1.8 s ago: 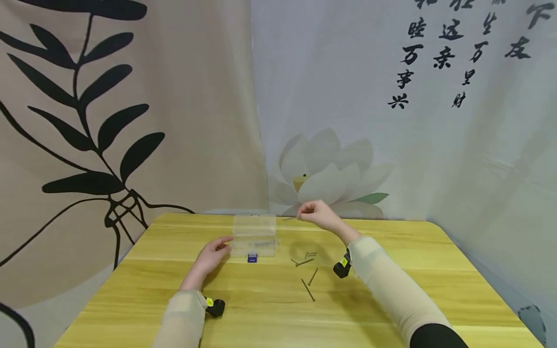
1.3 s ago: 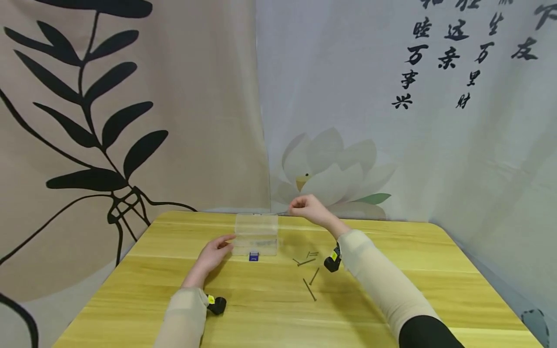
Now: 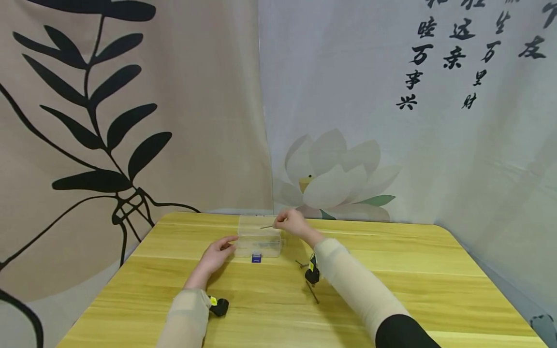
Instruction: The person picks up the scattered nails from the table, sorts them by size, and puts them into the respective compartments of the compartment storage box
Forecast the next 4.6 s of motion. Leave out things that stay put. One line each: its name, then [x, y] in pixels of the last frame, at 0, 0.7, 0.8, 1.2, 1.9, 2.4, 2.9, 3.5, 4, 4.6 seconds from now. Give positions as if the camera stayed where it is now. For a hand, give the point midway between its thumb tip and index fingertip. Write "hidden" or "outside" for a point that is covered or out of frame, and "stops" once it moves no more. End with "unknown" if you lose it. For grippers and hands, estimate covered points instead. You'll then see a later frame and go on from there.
long dark nail: [267, 227] [265, 237] stops
long dark nail: [312, 293] [312, 293] [312, 293] [312, 293] [312, 293] [312, 293] [312, 293] [311, 289] [314, 285] [320, 282]
right hand: [269, 225] [268, 235] [267, 236] [267, 235] [288, 245] [307, 278] [308, 287] [313, 299] [322, 289] [325, 279]

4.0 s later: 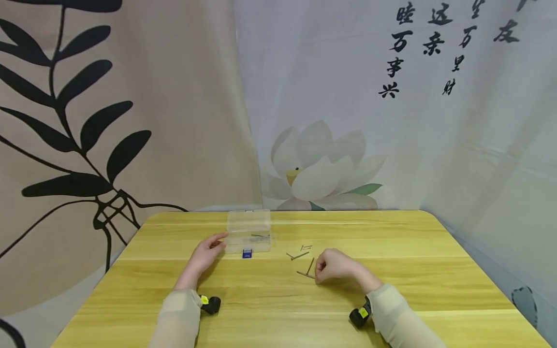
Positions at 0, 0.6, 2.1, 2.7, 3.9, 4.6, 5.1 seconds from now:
long dark nail: [305, 276] [311, 273] [315, 246] [301, 227] [265, 216] [254, 227] [254, 234]
right hand: [313, 279] [316, 270] [317, 242] [302, 223] [266, 216] [255, 225] [254, 230]

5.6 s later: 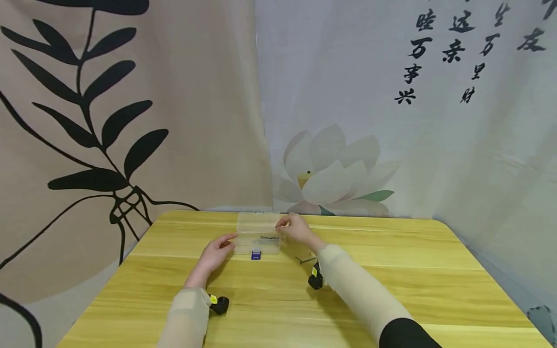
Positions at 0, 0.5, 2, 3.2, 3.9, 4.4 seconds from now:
right hand: [271, 229] [291, 243] [308, 276] [316, 271] [318, 273] [319, 267]

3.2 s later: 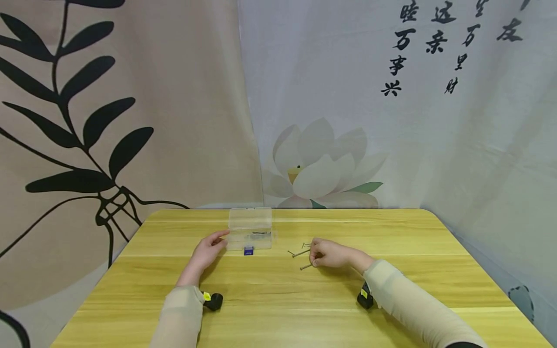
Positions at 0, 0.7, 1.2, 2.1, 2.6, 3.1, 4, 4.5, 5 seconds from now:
long dark nail: [306, 267] [307, 268] [307, 264] [306, 258] [299, 233] [287, 212] [263, 213] [253, 213] [246, 226]
right hand: [307, 264] [310, 266] [311, 260] [306, 255] [299, 231] [286, 211] [262, 212] [251, 213] [246, 224]

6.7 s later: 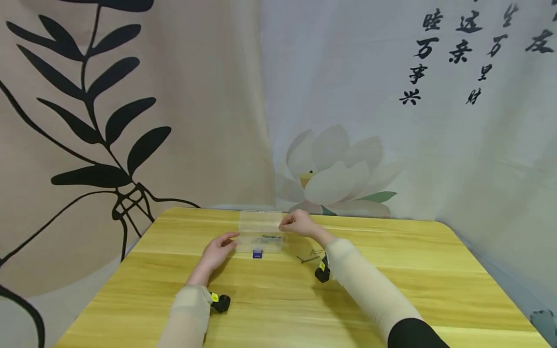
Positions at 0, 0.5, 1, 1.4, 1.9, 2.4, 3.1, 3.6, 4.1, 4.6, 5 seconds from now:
long dark nail: [310, 259] [310, 259] [310, 260] [308, 260] [310, 257] [308, 254] [310, 250] [311, 234] [300, 236] [286, 226] [281, 226]
right hand: [275, 228] [303, 247] [311, 257] [314, 259] [313, 255] [311, 254] [309, 245] [309, 230] [299, 230] [285, 222] [281, 222]

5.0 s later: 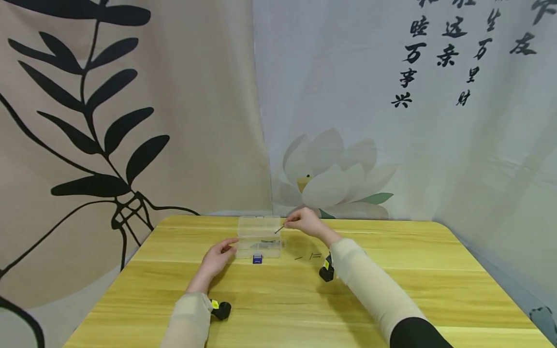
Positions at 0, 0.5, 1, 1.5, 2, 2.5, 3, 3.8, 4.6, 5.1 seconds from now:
long dark nail: [279, 229] [273, 232] [267, 236] [264, 239] [262, 242] hidden hidden hidden hidden hidden
right hand: [279, 225] [272, 227] [267, 230] [263, 234] [261, 237] [283, 236] [312, 243] [316, 251] stops

